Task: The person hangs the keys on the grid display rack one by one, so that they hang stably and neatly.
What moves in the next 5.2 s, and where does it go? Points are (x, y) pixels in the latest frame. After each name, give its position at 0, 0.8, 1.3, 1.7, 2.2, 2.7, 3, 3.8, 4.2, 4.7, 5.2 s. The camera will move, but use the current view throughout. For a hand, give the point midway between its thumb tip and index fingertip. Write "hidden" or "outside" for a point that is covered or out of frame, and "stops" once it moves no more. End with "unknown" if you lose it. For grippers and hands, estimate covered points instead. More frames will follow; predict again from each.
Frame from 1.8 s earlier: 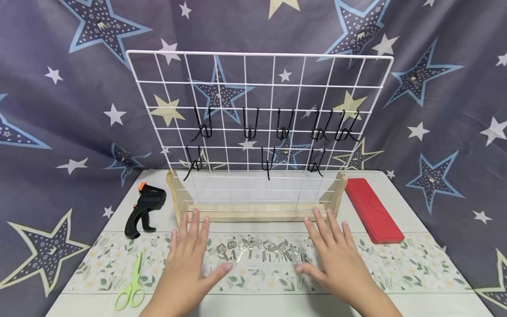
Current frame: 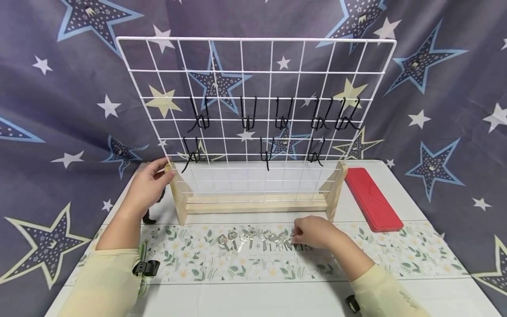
silver key with ring: (295, 243) (298, 230) (306, 203) (316, 186) (320, 179) (316, 174) (315, 172) (311, 165) stops
right hand: (289, 238) (293, 226) (305, 201) (316, 182) (319, 173) (316, 169) (315, 167) (310, 160) (312, 162) (311, 179) (295, 205)

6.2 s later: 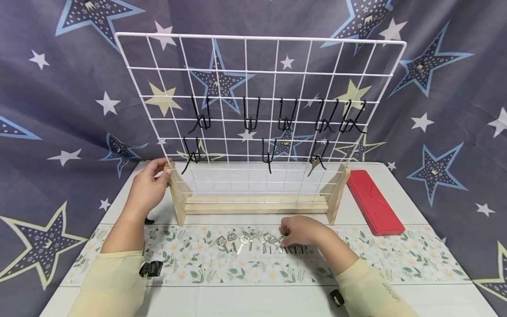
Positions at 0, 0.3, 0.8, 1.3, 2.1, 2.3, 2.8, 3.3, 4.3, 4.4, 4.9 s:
silver key with ring: (284, 243) (283, 243) (282, 240) (279, 223) (276, 211) (276, 210) (271, 198) (271, 188) (269, 176) (269, 175) (268, 170)
right hand: (277, 239) (277, 241) (279, 238) (273, 226) (270, 209) (269, 207) (270, 194) (271, 182) (269, 171) (268, 169) (266, 165)

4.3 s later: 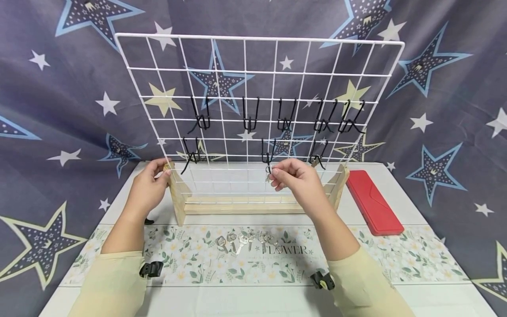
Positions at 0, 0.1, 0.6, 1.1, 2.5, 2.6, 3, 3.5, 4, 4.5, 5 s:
silver key with ring: (271, 243) (271, 243) (271, 243) (271, 243) (271, 243) (271, 243) (271, 243) (270, 243) (268, 240) (265, 226) (251, 219)
right hand: (268, 171) (267, 170) (266, 165) (266, 160) (261, 219) (262, 222) (262, 232) (261, 237) (265, 234) (264, 220) (247, 212)

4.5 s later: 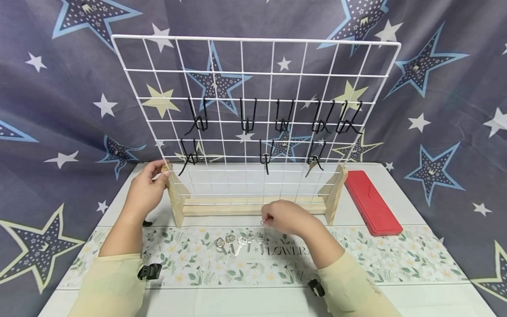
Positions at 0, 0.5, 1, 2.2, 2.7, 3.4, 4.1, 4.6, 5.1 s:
silver key with ring: (263, 227) (249, 220) (231, 211) (192, 193) (185, 189) (190, 181) (192, 169) stops
right hand: (262, 221) (245, 213) (230, 204) (190, 186) (181, 179) (187, 171) (191, 165) (193, 163) (208, 176)

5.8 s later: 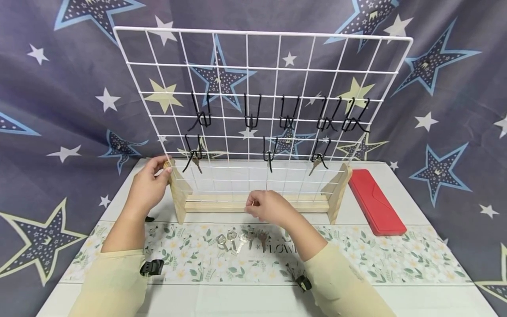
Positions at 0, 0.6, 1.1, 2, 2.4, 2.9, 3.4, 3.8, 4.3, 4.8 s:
silver key with ring: (263, 240) (263, 240) (264, 241) (263, 236) (263, 230) (269, 216) (283, 206) (298, 199) (327, 182) (352, 163)
right hand: (242, 209) (259, 227) (261, 232) (261, 227) (262, 219) (265, 209) (279, 198) (297, 190) (327, 171) (352, 153)

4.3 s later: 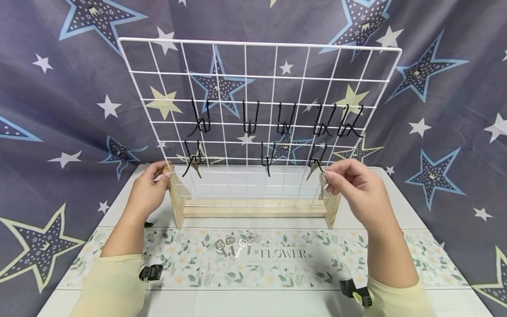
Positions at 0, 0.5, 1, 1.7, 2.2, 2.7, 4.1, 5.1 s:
silver key with ring: (322, 185) (346, 166) (356, 154) (351, 154) (347, 148) (346, 141) stops
right hand: (323, 174) (347, 157) (359, 142) (354, 138) (348, 135) (346, 132) (299, 184) (246, 229)

